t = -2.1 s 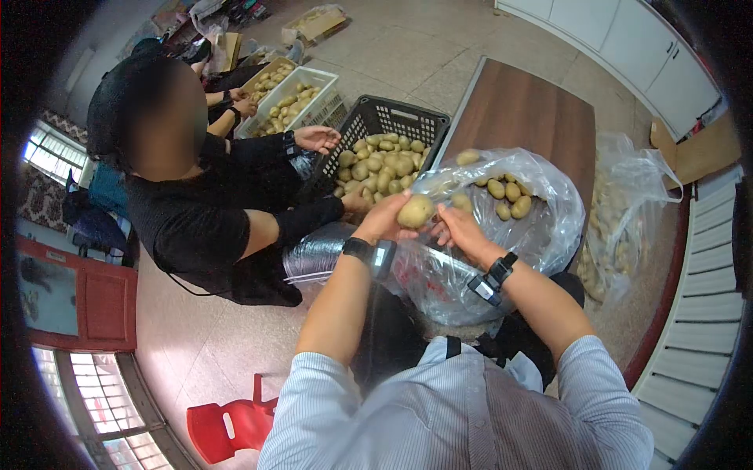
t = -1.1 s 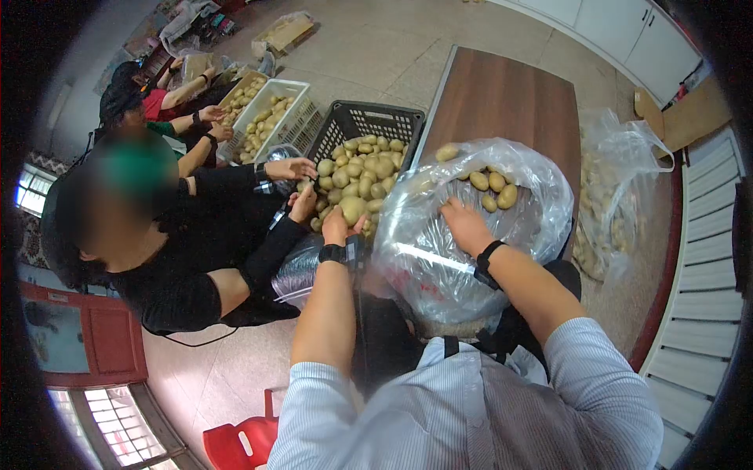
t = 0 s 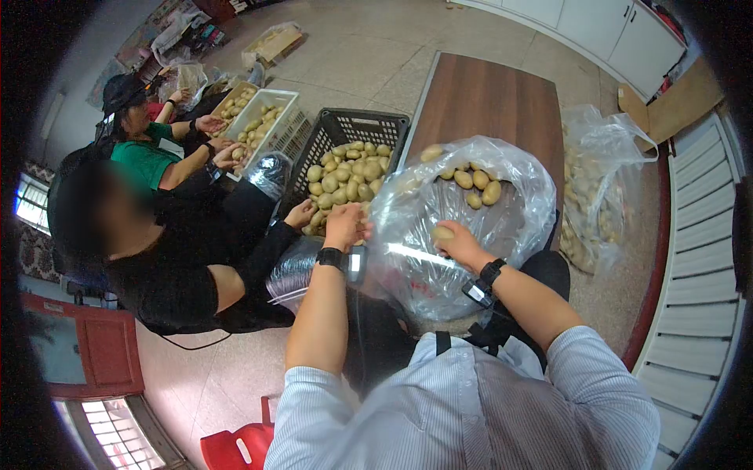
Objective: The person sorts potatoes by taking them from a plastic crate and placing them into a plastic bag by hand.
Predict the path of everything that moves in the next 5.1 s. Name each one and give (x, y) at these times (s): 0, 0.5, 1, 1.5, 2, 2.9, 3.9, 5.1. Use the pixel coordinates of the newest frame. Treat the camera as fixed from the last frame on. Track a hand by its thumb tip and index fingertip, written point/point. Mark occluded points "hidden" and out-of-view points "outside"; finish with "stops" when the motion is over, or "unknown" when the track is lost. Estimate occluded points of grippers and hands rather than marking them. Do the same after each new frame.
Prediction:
yellow potato: (442, 235) (392, 230) (350, 208) (348, 210) hidden hidden hidden hidden
yellow potato: hidden hidden hidden hidden hidden hidden (471, 218) (425, 224)
left hand: (357, 205)/(362, 208) (393, 218)/(399, 214) (345, 204)/(348, 203) (346, 204)/(349, 205) (375, 212)/(378, 215) (393, 205)/(392, 203) (397, 198)/(394, 191) (414, 209)/(417, 218)
right hand: (438, 237)/(436, 229) (402, 220)/(401, 231) (438, 280)/(450, 257) (458, 267)/(473, 259) (460, 260)/(467, 258) (453, 231)/(456, 234) (493, 192)/(497, 188) (418, 228)/(415, 220)

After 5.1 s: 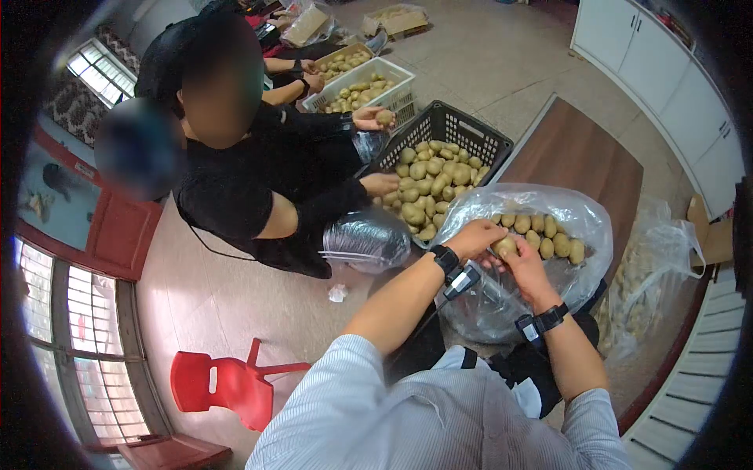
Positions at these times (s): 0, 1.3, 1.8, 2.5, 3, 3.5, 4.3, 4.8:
yellow potato: (505, 248) (431, 196) (421, 197) hidden hidden hidden hidden hidden
yellow potato: (532, 241) (551, 246) (550, 248) (527, 261) (507, 252) (490, 235) (430, 199) hidden
left hand: (505, 230)/(502, 239) (423, 188)/(429, 190) (424, 194)/(421, 192) (418, 194)/(421, 194) (470, 209)/(470, 214) (491, 228)/(494, 235) (430, 188)/(433, 191) (431, 204)/(421, 197)
right hand: (502, 249)/(499, 240) (530, 263)/(537, 244) (535, 268)/(539, 256) (525, 275)/(524, 263) (504, 254)/(504, 255) (492, 235)/(490, 231) (533, 254)/(533, 239) (528, 265)/(529, 252)

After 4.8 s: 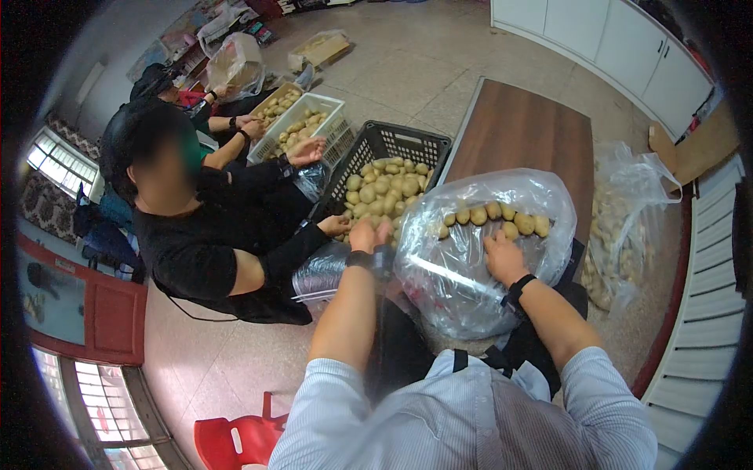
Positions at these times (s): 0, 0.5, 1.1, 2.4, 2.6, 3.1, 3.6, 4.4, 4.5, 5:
yellow potato: (491, 239) (485, 255) (436, 235) (364, 222) (369, 223) hidden hidden hidden hidden hidden
yellow potato: (509, 230) (509, 230) (509, 230) (515, 229) (512, 231) (495, 246) (445, 234) (391, 224) (387, 224) (380, 226)
yellow potato: (525, 223) (525, 223) (525, 223) (525, 223) (525, 223) (525, 223) (525, 223) (523, 220) (524, 221) (513, 234)
left hand: (383, 223)/(372, 220) (390, 228)/(382, 231) (414, 222)/(419, 227) (366, 215)/(372, 214) (363, 218)/(366, 214) (370, 218)/(374, 219) (429, 225)/(433, 230) (382, 214)/(390, 217) (380, 215)/(387, 217) (373, 221)/(377, 219)
right hand: (493, 254)/(490, 241) (486, 261)/(486, 251) (436, 241)/(435, 237) (504, 246)/(504, 229) (506, 248)/(506, 234) (492, 254)/(496, 241) (445, 242)/(446, 236) (516, 230)/(518, 219) (518, 230)/(519, 220) (513, 248)/(514, 236)

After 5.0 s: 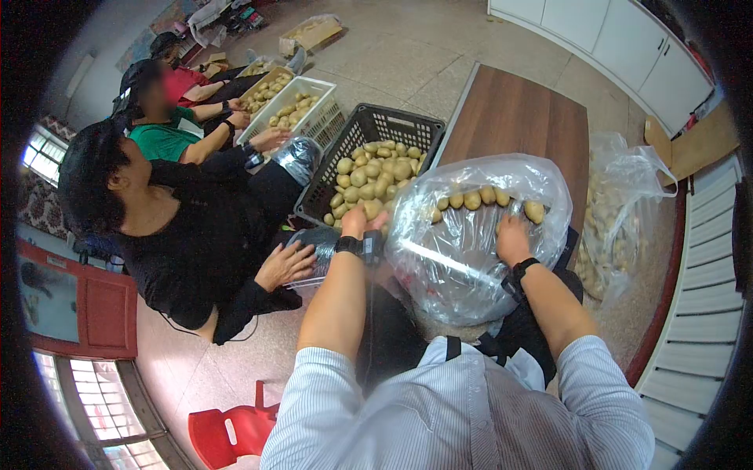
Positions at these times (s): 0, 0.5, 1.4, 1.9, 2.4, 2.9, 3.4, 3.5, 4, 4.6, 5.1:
yellow potato: (507, 220) (488, 230) (399, 210) (372, 206) (369, 208) (365, 207) hidden hidden hidden hidden hidden
yellow potato: (534, 211) (534, 211) (534, 211) (532, 215) (523, 215) (504, 224) (486, 232) (480, 232) (464, 240) (427, 225) (387, 206)
left hand: (364, 204)/(368, 203) (374, 202)/(380, 203) (397, 197)/(407, 201) (364, 203)/(368, 203) (363, 206)/(366, 208) (359, 208)/(361, 205) (373, 200)/(376, 201) (383, 201)/(387, 201) (388, 201)/(391, 204) (427, 210)/(433, 219) (380, 195)/(388, 199)
right hand: (507, 233)/(508, 222) (480, 237)/(485, 224) (480, 217)/(486, 206) (520, 213)/(525, 208) (520, 219)/(525, 211) (499, 230)/(510, 212) (488, 226)/(481, 225) (483, 227)/(477, 224) (465, 241)/(459, 236) (431, 218)/(426, 227) (464, 224)/(464, 226)

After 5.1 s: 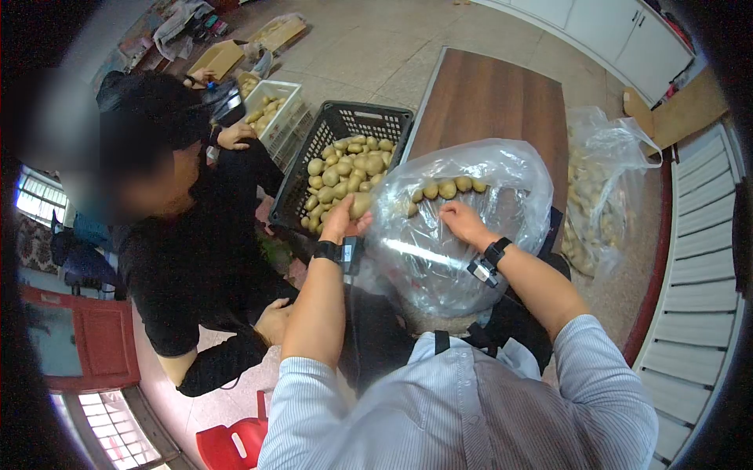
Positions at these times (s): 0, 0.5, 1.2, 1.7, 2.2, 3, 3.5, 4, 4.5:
yellow potato: (480, 184) (476, 187) hidden hidden hidden hidden hidden (467, 213) (445, 218)
left hand: (350, 194)/(360, 197) (337, 198)/(346, 199) (391, 198)/(395, 204) (391, 200)/(395, 204) (393, 200)/(396, 205) (386, 203)/(389, 207) (385, 204)/(389, 209) (379, 207)/(383, 210) (388, 205)/(391, 209)
right hand: (440, 215)/(441, 217) (472, 192)/(477, 185) (472, 180)/(478, 174) (471, 178)/(474, 172) (473, 180)/(476, 170) (463, 200)/(473, 187) (468, 213)/(473, 188) (470, 224)/(471, 209) (436, 221)/(441, 214)

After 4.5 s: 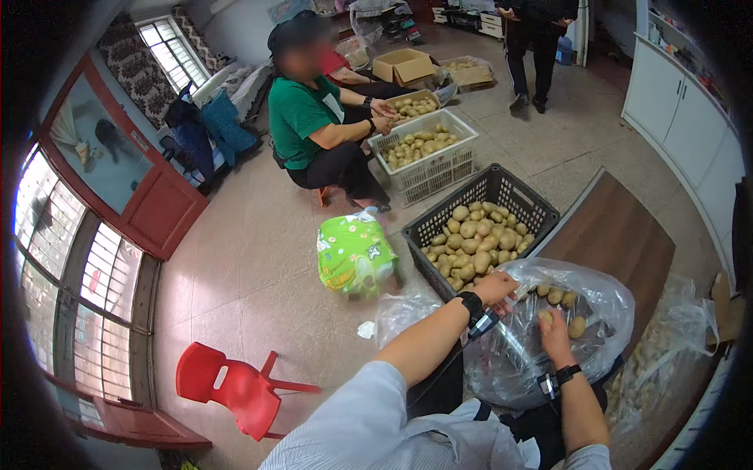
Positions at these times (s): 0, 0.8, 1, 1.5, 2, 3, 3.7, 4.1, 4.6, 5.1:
yellow potato: (546, 317) (517, 279) (497, 262) (486, 261) hidden hidden hidden hidden hidden hidden
yellow potato: (555, 295) (555, 295) (555, 295) (555, 295) (553, 296) hidden (554, 306) (551, 314) (524, 291) (511, 281)
left hand: (518, 283)/(515, 288) (514, 270)/(520, 275) (491, 256)/(497, 258) (466, 249)/(467, 254) (501, 263)/(503, 266) (520, 281)/(518, 279) (517, 281)/(514, 280) (516, 281)/(512, 283) (518, 276)/(517, 286) (512, 270)/(514, 279)
right hand: (542, 316)/(546, 312) (531, 310)/(537, 302) (536, 327)/(539, 320) (543, 326)/(548, 315) (559, 297)/(560, 291) (550, 290)/(555, 288) (557, 315)/(562, 299) (551, 325)/(555, 309) (530, 293)/(525, 292) (535, 306)/(537, 300)

